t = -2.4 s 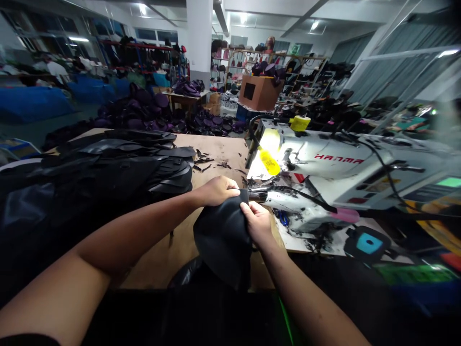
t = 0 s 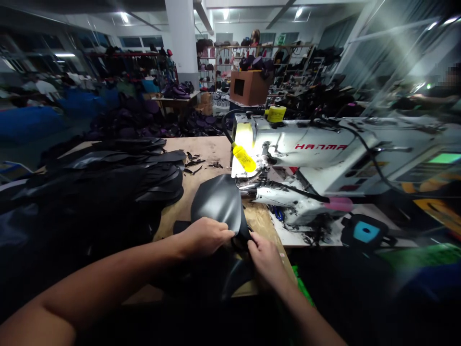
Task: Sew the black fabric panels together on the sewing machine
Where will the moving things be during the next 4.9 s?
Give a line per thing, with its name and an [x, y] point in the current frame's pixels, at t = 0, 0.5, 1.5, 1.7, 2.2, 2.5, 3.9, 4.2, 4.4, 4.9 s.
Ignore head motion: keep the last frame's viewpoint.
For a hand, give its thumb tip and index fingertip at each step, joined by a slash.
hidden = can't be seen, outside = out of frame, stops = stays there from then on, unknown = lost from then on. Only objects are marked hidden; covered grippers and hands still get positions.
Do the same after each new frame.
black fabric panel with looped side strip: [218, 207] [217, 184] [206, 197] [217, 184] [233, 216] [238, 211] [228, 221] [233, 222] [231, 221] [207, 192]
left hand: [228, 237]/[230, 237] [234, 204]/[233, 209] [184, 190]/[185, 192] [227, 290]/[226, 290] [228, 198]/[231, 195] [227, 195]/[225, 197] [233, 195]/[232, 193] [227, 195]/[228, 195] [226, 194]/[227, 195] [246, 198]/[246, 201]
right hand: [248, 240]/[243, 242] [245, 207]/[243, 212] [240, 200]/[246, 206] [234, 209]/[236, 211] [240, 207]/[235, 210] [244, 206]/[241, 209] [242, 205]/[244, 205] [235, 204]/[231, 199] [233, 202]/[230, 201] [238, 199]/[234, 198]

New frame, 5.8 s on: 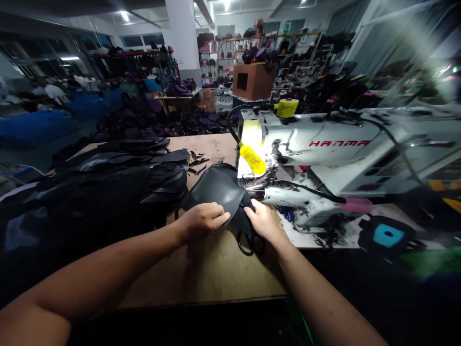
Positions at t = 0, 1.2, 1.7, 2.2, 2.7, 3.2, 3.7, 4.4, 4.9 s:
black fabric panel with looped side strip: [220, 194] [213, 187] [212, 185] [206, 191] [188, 205] [182, 195] [198, 249] [148, 313] [148, 313]
rounded black fabric panel: hidden hidden hidden hidden hidden hidden [109, 236] [157, 242] [196, 323]
black-handled scissors: [249, 242] [249, 242] [249, 242] [247, 229] [246, 230] [261, 264] stops
left hand: [222, 219]/[226, 219] [243, 203]/[240, 199] [236, 187]/[234, 189] [197, 179]/[195, 183] [181, 169]/[179, 174] [158, 161]/[162, 166] [125, 208]/[120, 196] [63, 231]/[99, 234] outside/[133, 313]
right hand: [245, 208]/[242, 208] [246, 192]/[245, 201] [243, 205]/[245, 211] [249, 236]/[247, 224] [245, 226]/[246, 219] [211, 232]/[217, 220] [233, 250]/[240, 263] [156, 311]/[163, 280] outside

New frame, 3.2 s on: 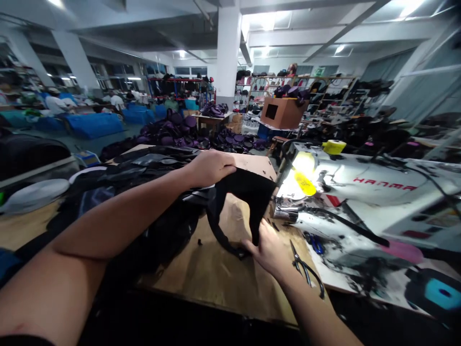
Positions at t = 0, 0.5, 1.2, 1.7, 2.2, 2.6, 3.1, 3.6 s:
black fabric panel with looped side strip: [245, 197] [240, 249] [259, 258] [259, 258] [259, 258] [259, 258] [261, 256] [222, 231]
rounded black fabric panel: hidden [158, 220] [208, 232] [238, 312] outside outside [244, 340] [243, 280]
left hand: [234, 168]/[231, 172] [175, 200]/[172, 189] [177, 201]/[187, 211] [206, 325]/[197, 280] outside [240, 320]/[243, 302] [230, 213]/[226, 222] [214, 219]/[210, 226]
right hand: [250, 237]/[254, 229] [269, 259]/[273, 274] [236, 273]/[227, 258] [277, 331]/outside outside/[310, 334] [303, 342]/[293, 339] [253, 323]/[253, 329] [249, 238]/[254, 241]

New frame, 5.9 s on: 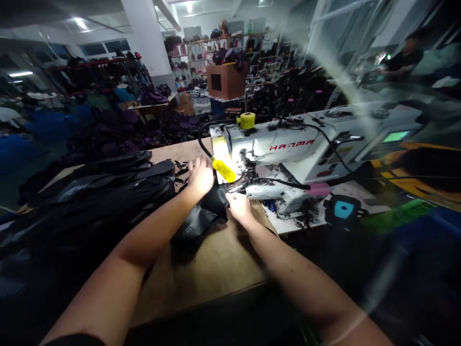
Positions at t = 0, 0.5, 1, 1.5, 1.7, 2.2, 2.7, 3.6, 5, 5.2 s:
black fabric panel with looped side strip: [196, 223] [195, 195] [197, 191] [185, 190] [188, 189] [190, 200] [205, 252] [222, 247] [210, 227] [180, 205]
rounded black fabric panel: [205, 207] [203, 185] [201, 185] [190, 183] [194, 183] [194, 189] [198, 200] [194, 187] [190, 178] [183, 179]
right hand: [227, 194]/[229, 206] [228, 195]/[224, 201] [228, 195]/[225, 201] [222, 197]/[226, 205] [224, 199]/[226, 207] [223, 202]/[224, 211] [228, 203]/[229, 207] [227, 214]/[227, 217] [231, 212]/[229, 212] [230, 203]/[226, 204]

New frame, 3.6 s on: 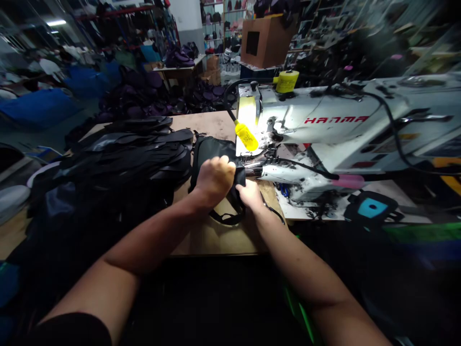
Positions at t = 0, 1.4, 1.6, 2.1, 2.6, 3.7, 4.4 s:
black fabric panel with looped side strip: [229, 213] [221, 194] [196, 169] [212, 166] [223, 197] [218, 172] [199, 192]
rounded black fabric panel: [211, 154] [208, 144] [201, 144] [193, 154] [204, 163] [214, 162] [212, 164]
left hand: [233, 177]/[230, 181] [238, 177]/[236, 178] [244, 176]/[244, 177] [241, 179]/[238, 181] [230, 176]/[229, 176] [245, 177]/[242, 178] [248, 178]/[245, 177]
right hand: [239, 187]/[238, 190] [243, 186]/[241, 185] [244, 176]/[240, 177] unknown

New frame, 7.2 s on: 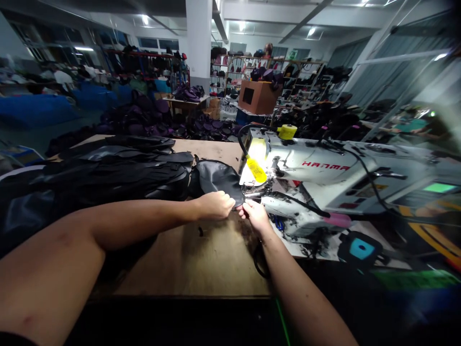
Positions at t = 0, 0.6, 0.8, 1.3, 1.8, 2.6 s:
black fabric panel with looped side strip: [205, 183] [198, 185] [194, 193] [199, 218] [189, 216] [186, 238]
rounded black fabric panel: [219, 180] [213, 180] [209, 183] [218, 199] [207, 194] [199, 206]

